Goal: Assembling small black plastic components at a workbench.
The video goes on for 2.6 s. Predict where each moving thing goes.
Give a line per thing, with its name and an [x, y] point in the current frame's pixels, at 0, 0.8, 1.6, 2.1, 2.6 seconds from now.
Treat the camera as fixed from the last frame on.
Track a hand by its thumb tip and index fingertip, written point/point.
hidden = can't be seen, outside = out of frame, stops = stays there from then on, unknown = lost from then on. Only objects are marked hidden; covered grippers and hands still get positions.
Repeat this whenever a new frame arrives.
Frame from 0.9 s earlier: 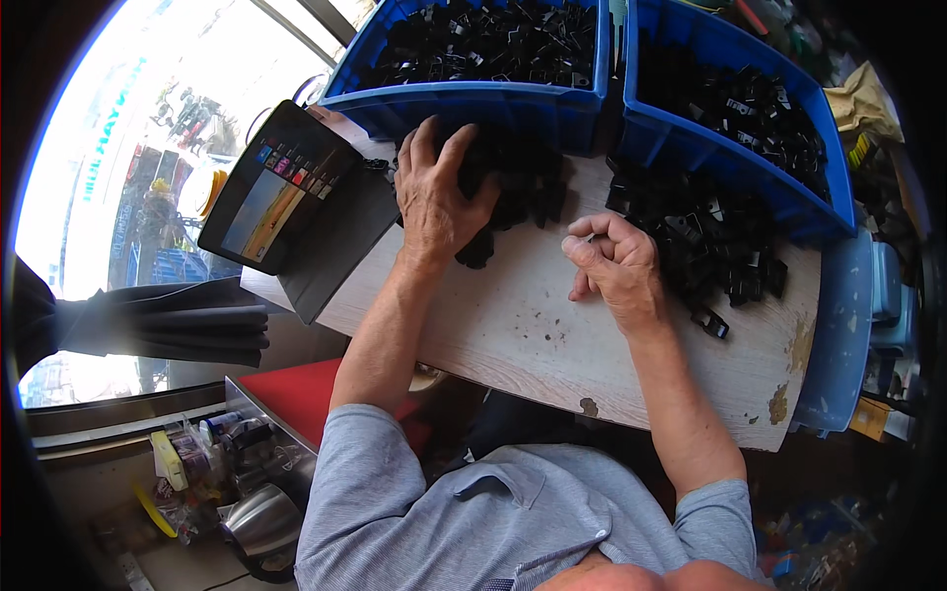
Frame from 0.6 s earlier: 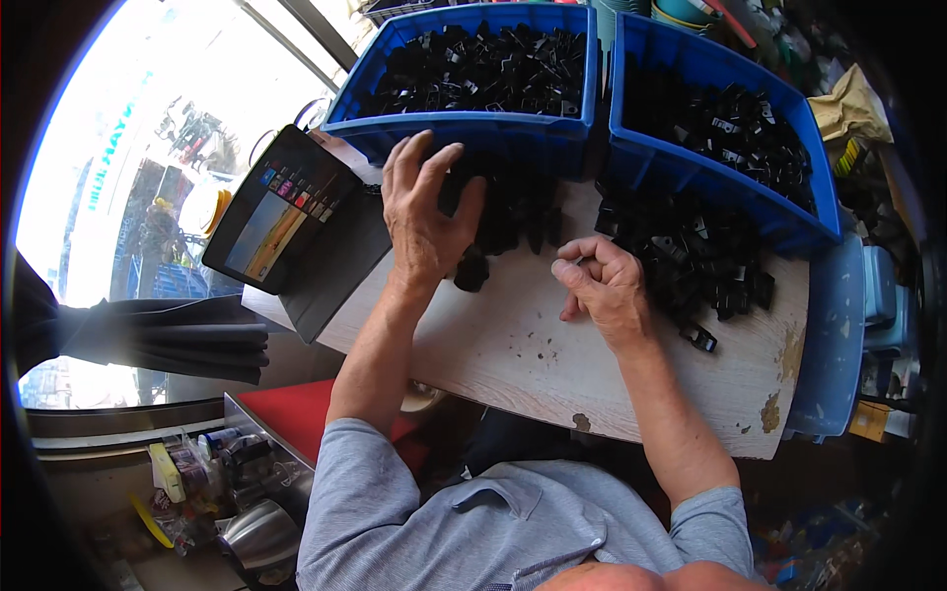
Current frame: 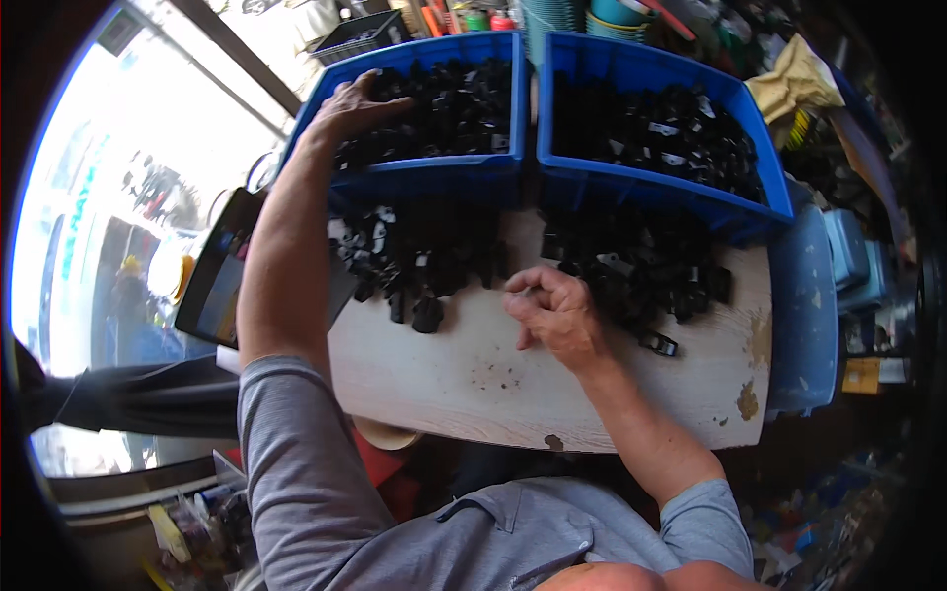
handful of black plastic parts: hidden [395, 114] [396, 116] [349, 116] [367, 117]
left hand: [416, 106]/[377, 69] [388, 112]/[388, 74] [391, 112]/[394, 88] [358, 117]/[371, 95] [318, 108]/[324, 88]
right hand: [511, 301]/[513, 294] [488, 299]/[493, 291] [488, 299]/[494, 294] [477, 300]/[480, 296] [445, 313]/[449, 301]

